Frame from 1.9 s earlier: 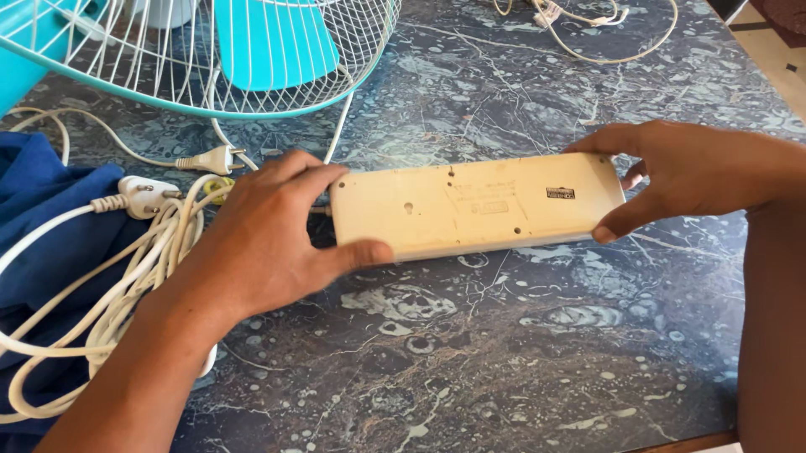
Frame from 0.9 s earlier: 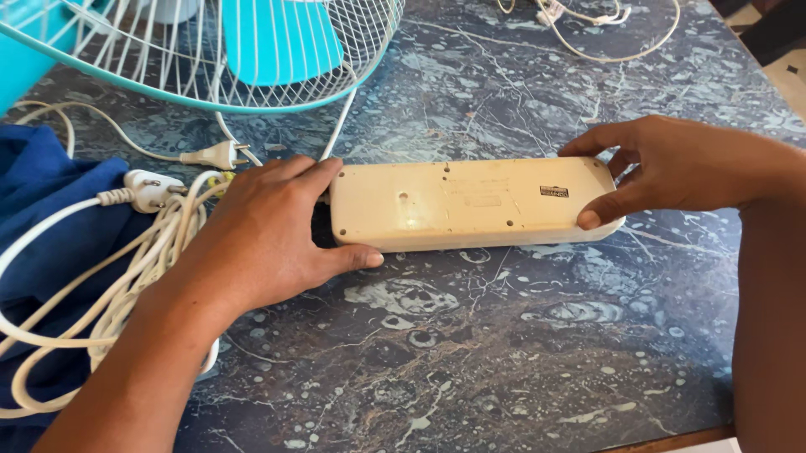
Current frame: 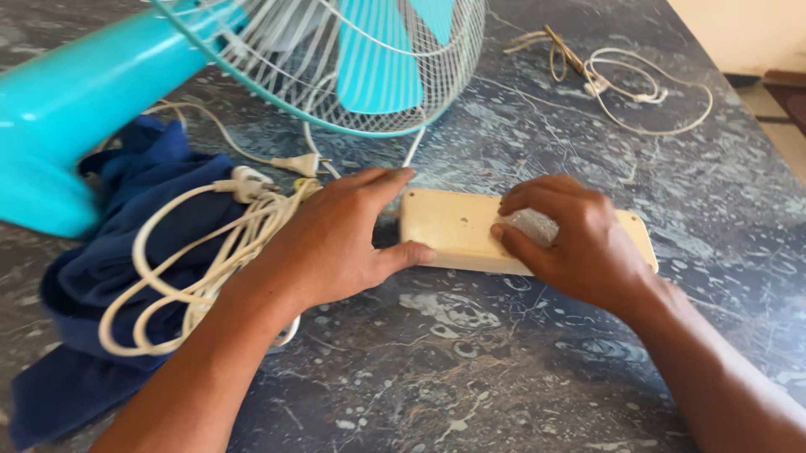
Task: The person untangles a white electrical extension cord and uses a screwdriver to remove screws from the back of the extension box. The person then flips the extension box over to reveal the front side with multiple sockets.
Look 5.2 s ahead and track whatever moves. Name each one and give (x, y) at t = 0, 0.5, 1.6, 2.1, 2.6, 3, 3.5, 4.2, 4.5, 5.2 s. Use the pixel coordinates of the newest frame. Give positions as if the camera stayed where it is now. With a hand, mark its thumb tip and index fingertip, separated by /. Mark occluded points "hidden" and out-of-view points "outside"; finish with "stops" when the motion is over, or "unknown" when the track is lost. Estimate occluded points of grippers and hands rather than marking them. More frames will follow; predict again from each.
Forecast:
cream extension box: (524, 234) (524, 234) (524, 234) (524, 234) (524, 234) (524, 234) (524, 234) (541, 226) (543, 219) (547, 216)
red and yellow screwdriver: hidden outside outside outside (69, 338) (370, 235) (517, 200) (513, 189) (514, 155) (495, 164)
thin metal screwdriver bit: hidden outside hidden hidden hidden hidden hidden (463, 178) (472, 157) (446, 166)
left hand: (429, 258)/(407, 166) (169, 264)/(146, 218) outside outside (3, 373)/(23, 339) (303, 281)/(277, 212) (424, 270)/(391, 210) (470, 282)/(441, 196) (474, 284)/(446, 190) (469, 279)/(432, 176)
right hand: (497, 231)/(504, 211) (189, 286)/(187, 255) outside outside (89, 374)/(98, 319) (351, 255)/(349, 231) (509, 184)/(511, 201) (512, 201)/(542, 167) (520, 148)/(523, 134) (502, 160)/(502, 140)

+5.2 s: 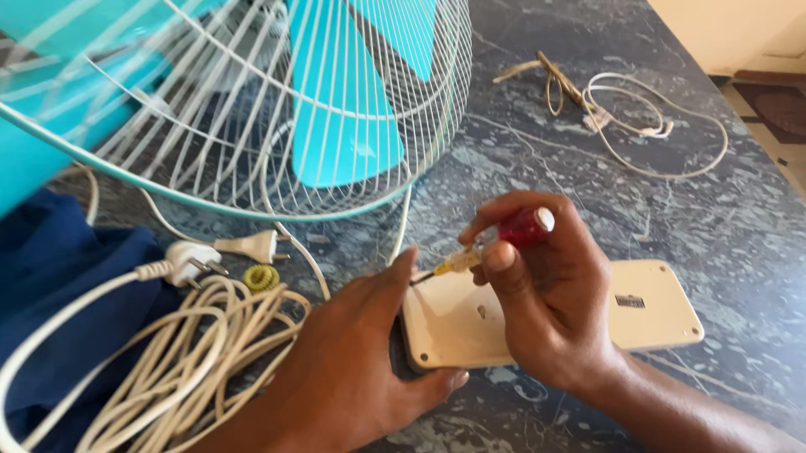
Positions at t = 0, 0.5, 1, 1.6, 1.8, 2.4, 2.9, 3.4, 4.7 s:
cream extension box: (552, 315) (559, 345) (564, 376) (564, 376) (564, 376) (564, 376) (564, 376) (564, 376) (569, 368)
red and yellow screwdriver: (485, 249) (442, 238) (436, 232) (417, 260) (425, 267) (431, 270) (426, 273) (422, 271) (431, 300)
thin metal screwdriver bit: (421, 279) (420, 291) (416, 290) (415, 299) (414, 303) (412, 312) hidden hidden hidden
left hand: (456, 381)/(407, 247) (456, 397)/(428, 282) (407, 301)/(406, 285) (398, 301)/(403, 291) (400, 307)/(408, 297) (400, 317)/(409, 300) (415, 315)/(416, 295) (413, 314)/(417, 298) (447, 367)/(414, 344)
right hand: (494, 250)/(491, 214) (432, 244)/(446, 191) (431, 249)/(450, 164) (435, 253)/(411, 198) (447, 259)/(438, 185) (430, 270)/(441, 213) (416, 276)/(419, 212) (418, 260)/(418, 211) (448, 272)/(441, 253)

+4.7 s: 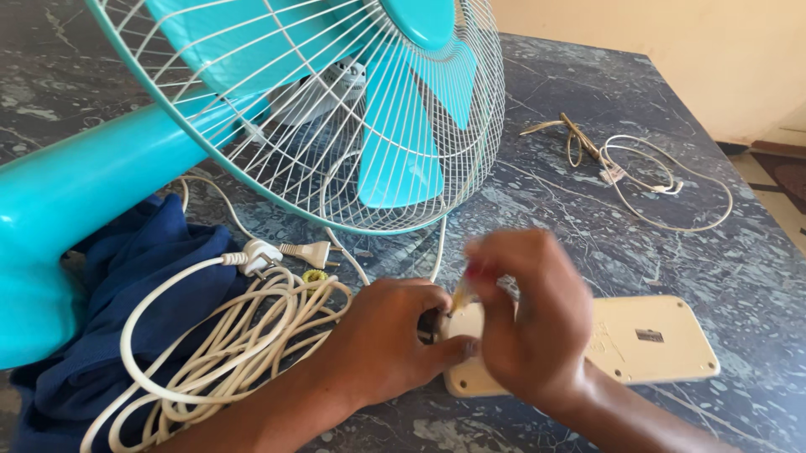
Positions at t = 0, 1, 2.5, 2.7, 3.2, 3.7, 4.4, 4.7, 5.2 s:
red and yellow screwdriver: (466, 289) (470, 283) (505, 248) (501, 244) (546, 210) (513, 233) (490, 242) (489, 245) (483, 254)
thin metal screwdriver bit: hidden hidden hidden hidden (465, 265) (404, 264) (406, 264) (410, 265) (403, 279)
left hand: (473, 351)/(444, 333) (478, 354)/(446, 342) (463, 289)/(448, 312) (458, 278)/(447, 311) (460, 284)/(450, 288) (433, 267)/(437, 255) (440, 265)/(433, 266) (417, 252)/(414, 283) (438, 268)/(428, 295)
right hand: (482, 267)/(480, 249) (449, 320)/(450, 258) (484, 254)/(474, 266) (494, 233)/(474, 251) (548, 205)/(538, 204) (525, 224)/(524, 211) (506, 236)/(513, 223) (506, 238)/(513, 222) (492, 257)/(501, 236)

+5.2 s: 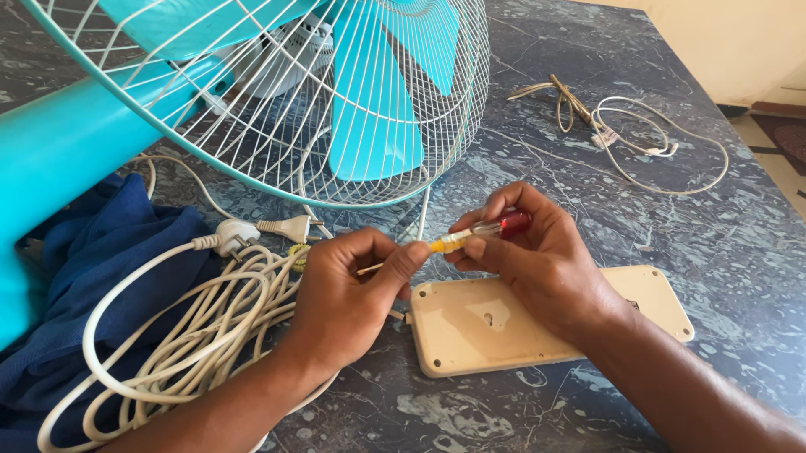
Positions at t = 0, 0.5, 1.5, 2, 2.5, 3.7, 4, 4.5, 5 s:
cream extension box: (550, 320) (550, 320) (550, 320) (550, 320) (550, 320) (558, 335) (559, 337) (557, 339) (550, 339)
red and yellow screwdriver: (469, 235) (477, 220) (478, 226) (471, 231) (480, 223) (483, 238) (478, 242) (467, 244) (452, 257)
thin metal screwdriver bit: (384, 264) (412, 233) (421, 243) (413, 251) (431, 257) (440, 287) (438, 287) (435, 288) hidden
left hand: (421, 251)/(411, 280) (412, 244)/(415, 259) (412, 249)/(415, 275) (403, 252)/(408, 283) (424, 266)/(411, 298) (462, 385)/(448, 264) (462, 386)/(446, 270) (465, 389)/(450, 275) (446, 301)/(439, 283)
right hand: (478, 238)/(488, 216) (499, 216)/(511, 194) (494, 222)/(506, 197) (493, 227)/(496, 194) (503, 208)/(507, 175) (485, 245)/(523, 175) (480, 253)/(515, 181) (467, 254)/(492, 182) (450, 267)/(470, 201)

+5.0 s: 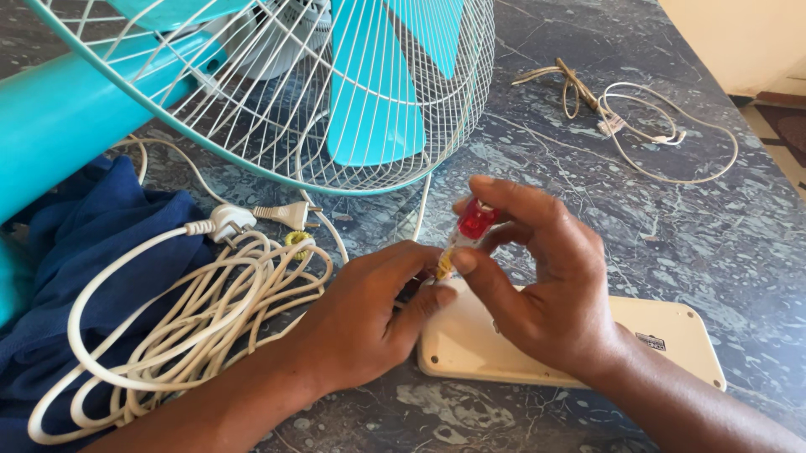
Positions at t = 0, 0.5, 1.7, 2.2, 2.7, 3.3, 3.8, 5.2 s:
red and yellow screwdriver: (460, 245) (457, 244) (442, 246) (445, 251) (440, 252) (450, 253) stops
left hand: (452, 293)/(444, 273) (444, 285)/(430, 276) (430, 294)/(423, 282) (437, 296)/(423, 291) (436, 296)/(427, 287) (437, 294)/(429, 280) (440, 294)/(431, 285) (442, 295)/(428, 288)
right hand: (457, 256)/(481, 186) (444, 220)/(459, 198) (422, 246)/(454, 197) (452, 244)/(457, 202) (447, 246)/(465, 204) (444, 248)/(467, 210) (446, 251)/(476, 212) (442, 241)/(460, 202)

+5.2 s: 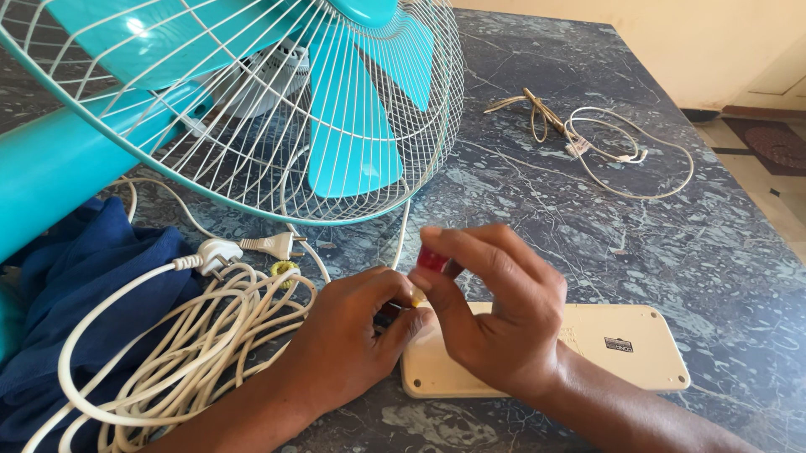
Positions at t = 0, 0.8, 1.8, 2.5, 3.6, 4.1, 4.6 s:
right hand: (417, 267)/(429, 231) (405, 282)/(425, 245) (401, 293)/(432, 235) (422, 272)/(440, 231) (433, 278)/(428, 241) (428, 268)/(428, 239) (416, 282)/(422, 232)

